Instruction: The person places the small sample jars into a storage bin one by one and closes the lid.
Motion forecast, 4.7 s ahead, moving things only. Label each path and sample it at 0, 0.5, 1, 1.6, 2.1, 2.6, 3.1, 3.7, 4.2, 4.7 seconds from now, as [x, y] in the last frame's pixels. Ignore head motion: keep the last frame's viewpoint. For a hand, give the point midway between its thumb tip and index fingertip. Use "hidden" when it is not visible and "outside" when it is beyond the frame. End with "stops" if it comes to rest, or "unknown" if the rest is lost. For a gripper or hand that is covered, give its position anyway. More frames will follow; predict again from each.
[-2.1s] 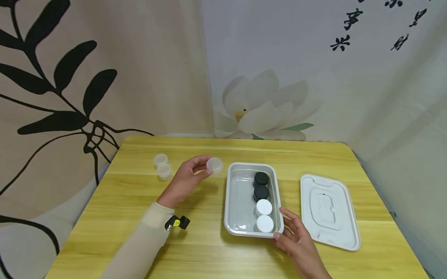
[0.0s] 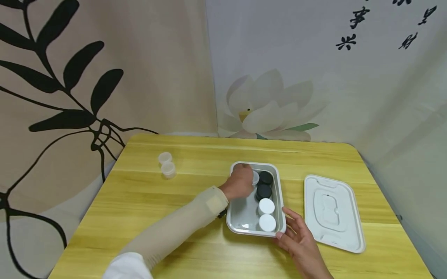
small translucent sample jar: [168, 170] [168, 170] [168, 170] [168, 170] [168, 170] [168, 170] [168, 170] [170, 167] [172, 168] [183, 162]
left hand: [243, 179] [244, 185] [245, 188] [250, 181] [231, 159] [173, 152] [162, 161] [165, 162] [170, 167] [180, 161]

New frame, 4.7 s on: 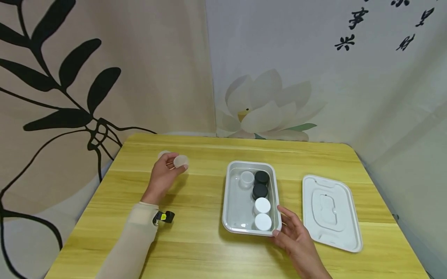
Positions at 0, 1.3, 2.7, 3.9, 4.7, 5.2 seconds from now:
small translucent sample jar: [181, 162] [245, 177] [248, 190] stops
left hand: [178, 161] [243, 176] [244, 193] [245, 185] [195, 150] [154, 156]

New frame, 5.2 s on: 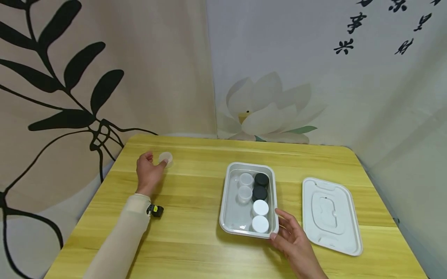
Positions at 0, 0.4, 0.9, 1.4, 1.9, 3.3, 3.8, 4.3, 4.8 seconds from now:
small translucent sample jar: [166, 159] [165, 159] [166, 159] [179, 156] [205, 159] [245, 205] stops
left hand: [155, 156] [159, 158] [161, 158] [174, 155] [201, 158] [240, 203] [238, 208] stops

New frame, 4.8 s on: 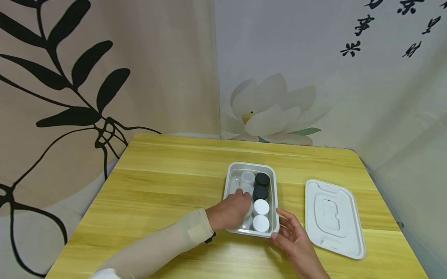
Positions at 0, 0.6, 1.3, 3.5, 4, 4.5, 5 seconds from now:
white plastic bin lid: [334, 218] [334, 218] [334, 218] [335, 218] [337, 217] [341, 201] [308, 175]
left hand: [237, 209] [239, 206] [283, 206] [308, 232] [309, 226] [307, 214] [270, 188]
right hand: [269, 222] [270, 221] [298, 217] unknown

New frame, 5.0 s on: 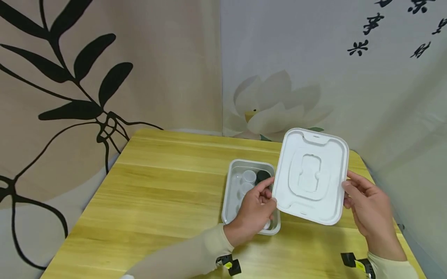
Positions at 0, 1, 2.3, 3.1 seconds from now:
white plastic bin lid: [311, 175] [269, 150] [253, 193] [253, 193]
left hand: [272, 188] [223, 156] [221, 182] unknown
right hand: [337, 175] [295, 149] [278, 198] unknown

